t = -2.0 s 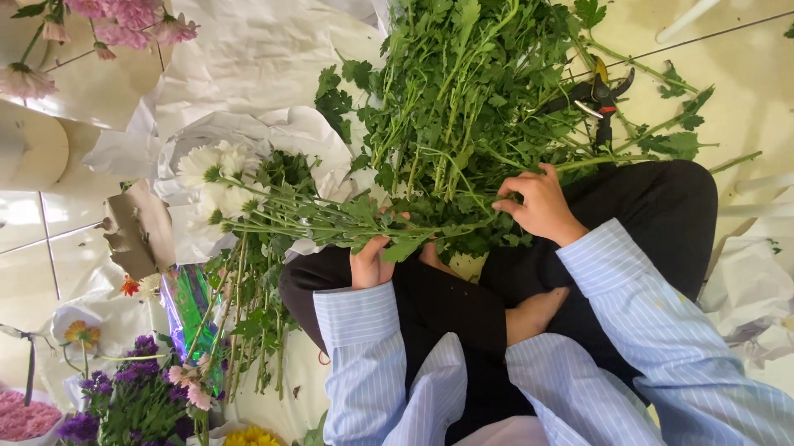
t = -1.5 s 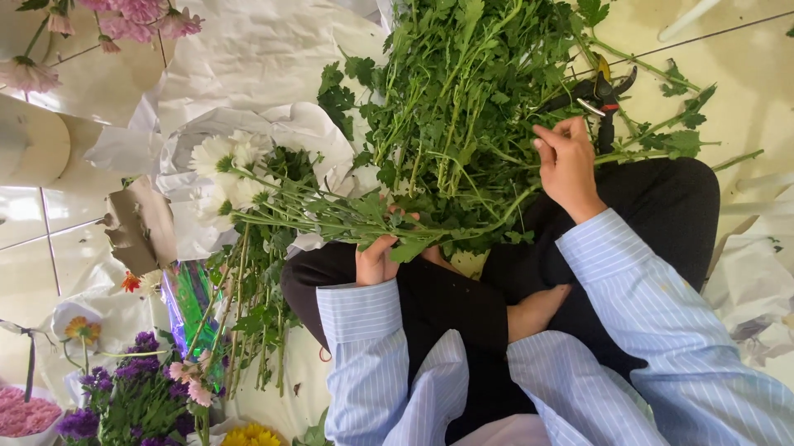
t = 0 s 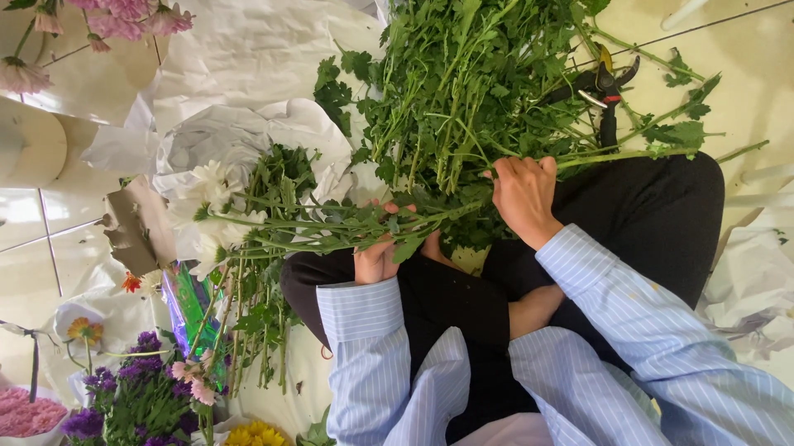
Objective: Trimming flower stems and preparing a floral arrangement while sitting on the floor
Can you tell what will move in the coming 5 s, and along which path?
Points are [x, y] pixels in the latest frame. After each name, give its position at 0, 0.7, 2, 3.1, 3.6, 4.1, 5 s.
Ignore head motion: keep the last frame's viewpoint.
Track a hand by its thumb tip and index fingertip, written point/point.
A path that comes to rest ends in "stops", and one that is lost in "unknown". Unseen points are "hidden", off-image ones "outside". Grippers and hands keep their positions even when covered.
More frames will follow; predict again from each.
white chrysanthemum stem: [397, 223] [397, 230] [404, 217] [411, 206] [396, 203] [418, 225] [439, 213]
left hand: [399, 233]/[376, 199] [377, 238]/[384, 213] [415, 228]/[406, 204] [395, 237]/[383, 211] [410, 232]/[396, 203] [434, 231]/[419, 198] [375, 222]/[359, 164]
right hand: [496, 176]/[497, 167] [493, 158]/[504, 162] [543, 80]/[549, 56] [24, 291]/outside [232, 231]/[221, 230] [489, 232]/[491, 215] [524, 191]/[522, 196]

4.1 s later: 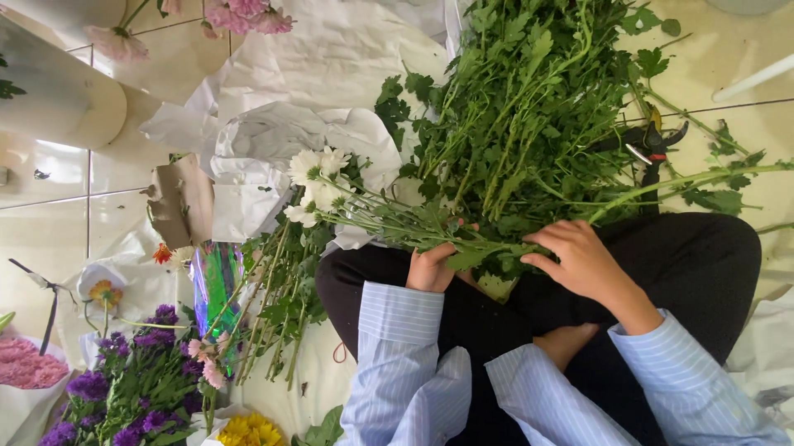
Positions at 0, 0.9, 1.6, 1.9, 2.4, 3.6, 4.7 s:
white chrysanthemum stem: [453, 238] [480, 228] [485, 268] [480, 264] [488, 268] [475, 226] [267, 196]
left hand: [467, 246]/[457, 213] [423, 226]/[416, 169] [436, 253]/[418, 200] [391, 248]/[375, 202] [478, 284]/[456, 228] [381, 248]/[347, 208] [148, 246]/[149, 234]
right hand: [523, 255]/[526, 239] [562, 221]/[558, 226] [508, 273]/[521, 255] [507, 260]/[520, 248] [508, 268]/[519, 254] [501, 241]/[508, 220] [278, 206]/[291, 207]

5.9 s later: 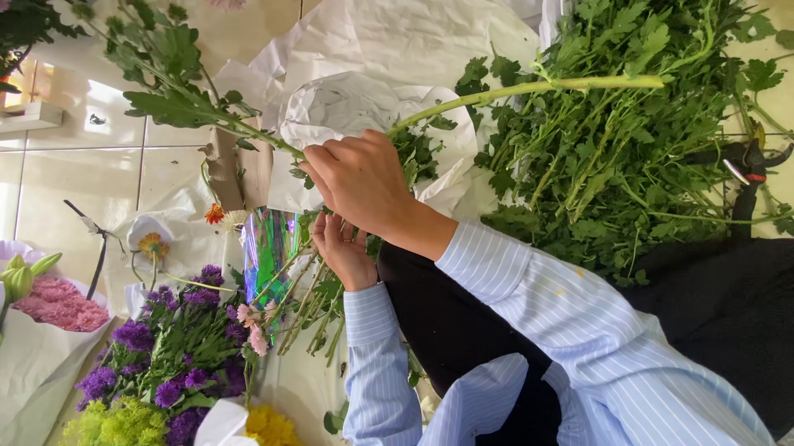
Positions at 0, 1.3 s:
white chrysanthemum stem: [323, 151] [565, 221]
left hand: [328, 219]/[325, 214] [549, 239]/[498, 206]
right hand: [305, 157]/[311, 160] [623, 245]/[629, 246]

